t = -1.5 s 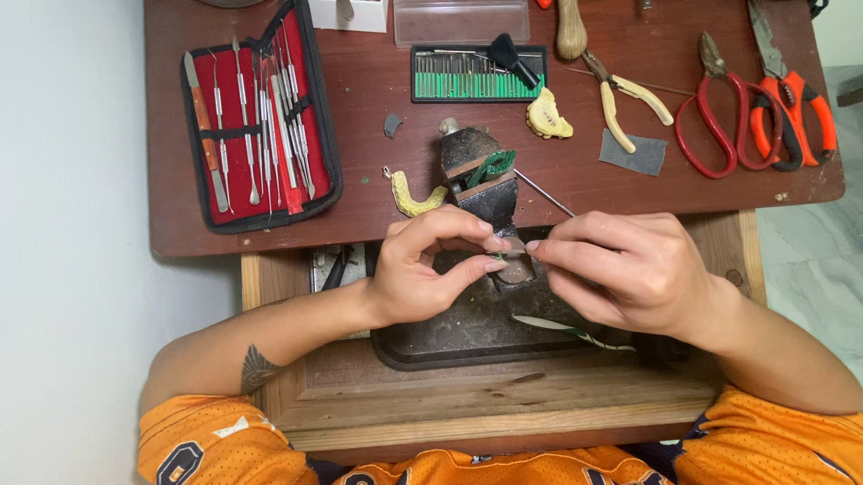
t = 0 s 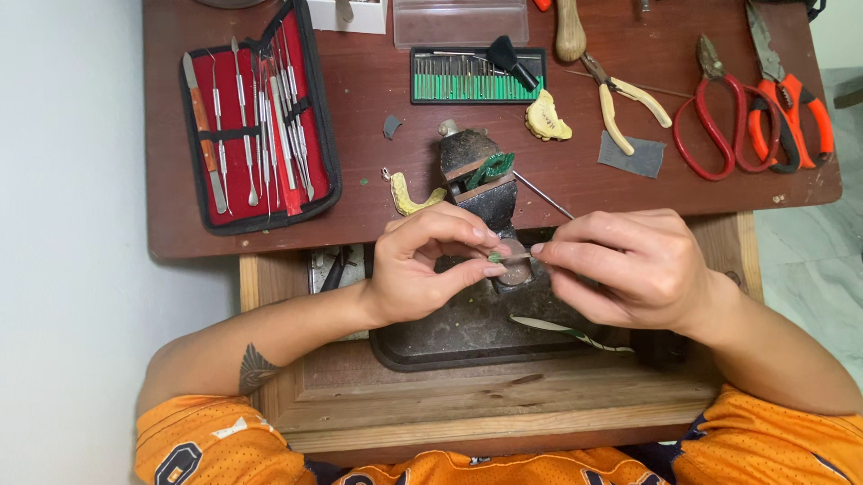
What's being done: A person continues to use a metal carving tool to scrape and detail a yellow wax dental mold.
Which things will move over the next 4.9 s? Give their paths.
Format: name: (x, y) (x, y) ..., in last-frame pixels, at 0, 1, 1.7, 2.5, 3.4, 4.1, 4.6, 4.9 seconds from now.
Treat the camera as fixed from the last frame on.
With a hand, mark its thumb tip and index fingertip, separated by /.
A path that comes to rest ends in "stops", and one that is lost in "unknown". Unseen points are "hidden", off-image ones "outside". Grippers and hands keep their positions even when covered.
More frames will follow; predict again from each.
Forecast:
left hand: (498, 270)/(480, 241) (498, 274)/(484, 239) (499, 270)/(489, 248) (498, 273)/(481, 227) (505, 267)/(490, 231) (508, 271)/(491, 228) stops
right hand: (549, 262)/(543, 254) (554, 262)/(551, 254) (558, 257)/(552, 250) (554, 265)/(551, 257) (552, 267)/(546, 260) (538, 270)/(535, 256) (540, 271)/(536, 257) (541, 277)/(538, 258)

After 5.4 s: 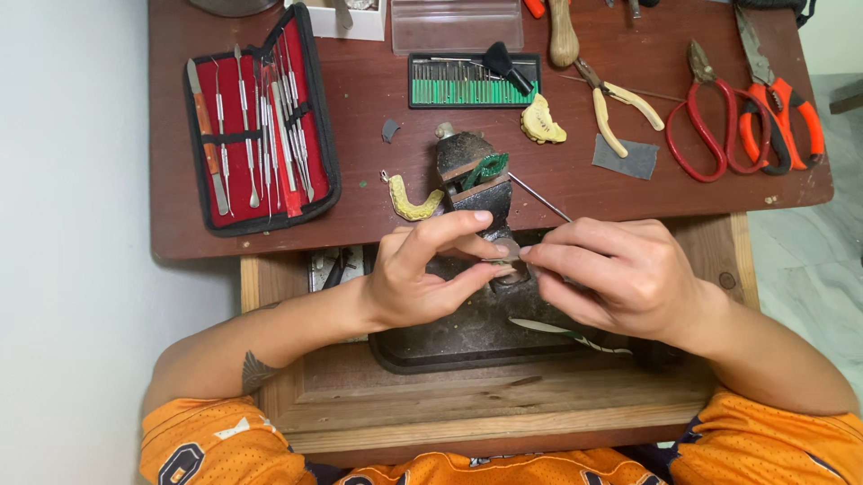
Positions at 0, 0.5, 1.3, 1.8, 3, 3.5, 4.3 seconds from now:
thin metal carving tool: (512, 259) (529, 249) (514, 257) (516, 260) (516, 253) (512, 263) (510, 262)
left hand: (503, 270)/(481, 218) (501, 270)/(482, 222) (494, 263)/(474, 260) (498, 266)/(460, 261) (503, 273)/(481, 257) (509, 268)/(473, 268) (510, 268)/(472, 268)
right hand: (534, 267)/(531, 254) (557, 251)/(552, 243) (539, 262)/(536, 254) (543, 262)/(538, 255) (546, 248)/(539, 261) (540, 260)/(534, 271) (536, 258)/(530, 268)

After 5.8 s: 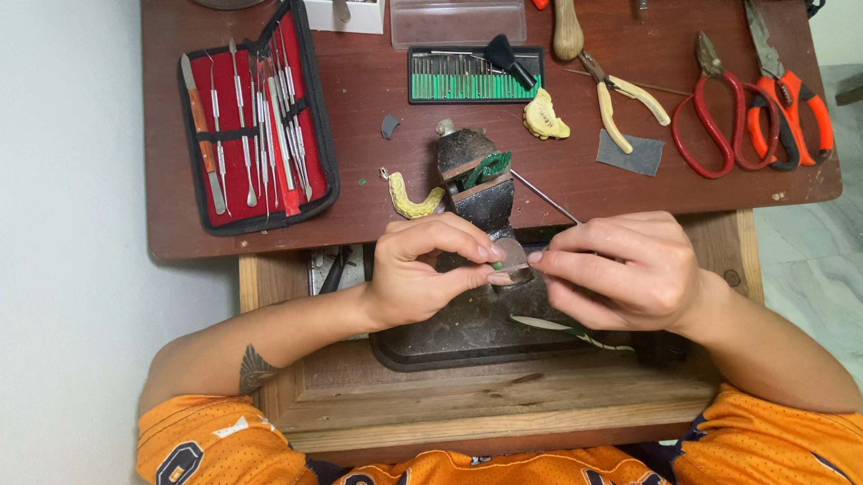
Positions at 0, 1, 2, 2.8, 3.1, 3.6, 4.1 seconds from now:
thin metal carving tool: (519, 267) (508, 265) (525, 245) (525, 251) stops
right hand: (547, 260)/(544, 272) (535, 259)/(533, 271) (553, 239)/(551, 251) (554, 242)/(553, 257) (553, 255)/(551, 250) (551, 254)/(548, 249) (552, 245)/(550, 260)

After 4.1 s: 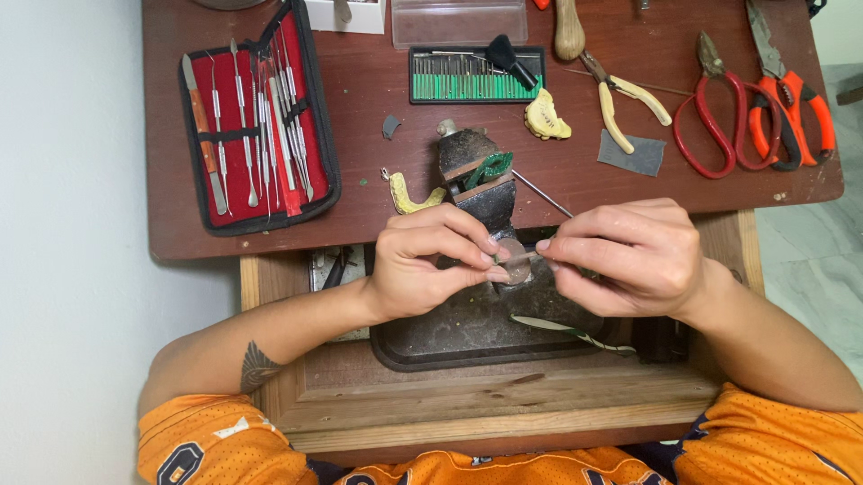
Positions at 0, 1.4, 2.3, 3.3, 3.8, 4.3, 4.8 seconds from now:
thin metal carving tool: (526, 255) (520, 261) (511, 256) (508, 254) (510, 256) stops
left hand: (507, 275)/(491, 268) (510, 271)/(474, 263) (510, 270)/(472, 262) (505, 267)/(482, 256) (510, 267)/(476, 259) stops
right hand: (554, 245)/(552, 260) (548, 256)/(545, 268) (536, 252)/(530, 262) (535, 250)/(532, 262) (535, 253)/(532, 262) (539, 255)/(536, 267) (542, 254)/(539, 263)

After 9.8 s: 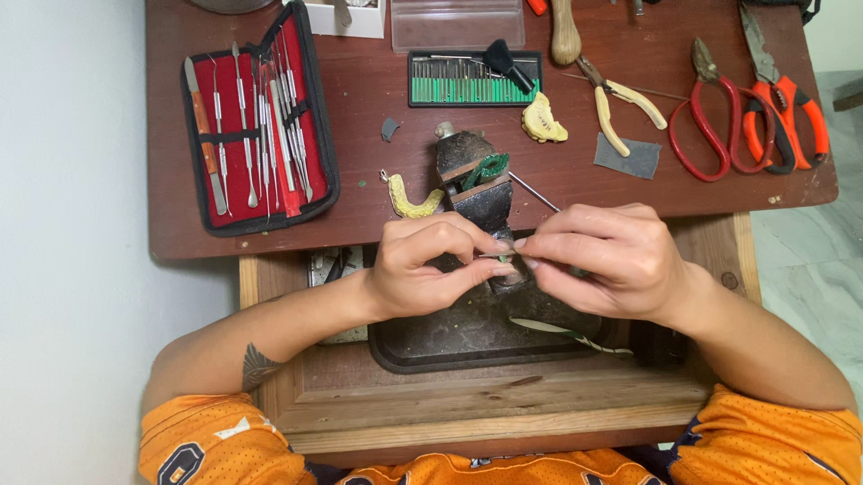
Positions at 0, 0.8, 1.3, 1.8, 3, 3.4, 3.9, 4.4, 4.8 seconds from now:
right hand: (532, 247)/(526, 256) (547, 248)/(545, 263) (533, 249)/(527, 259) (528, 249)/(522, 259) (537, 247)/(534, 259) (528, 253)/(525, 262) (529, 257)/(526, 266) (536, 260)/(534, 269) (531, 258)/(527, 264)

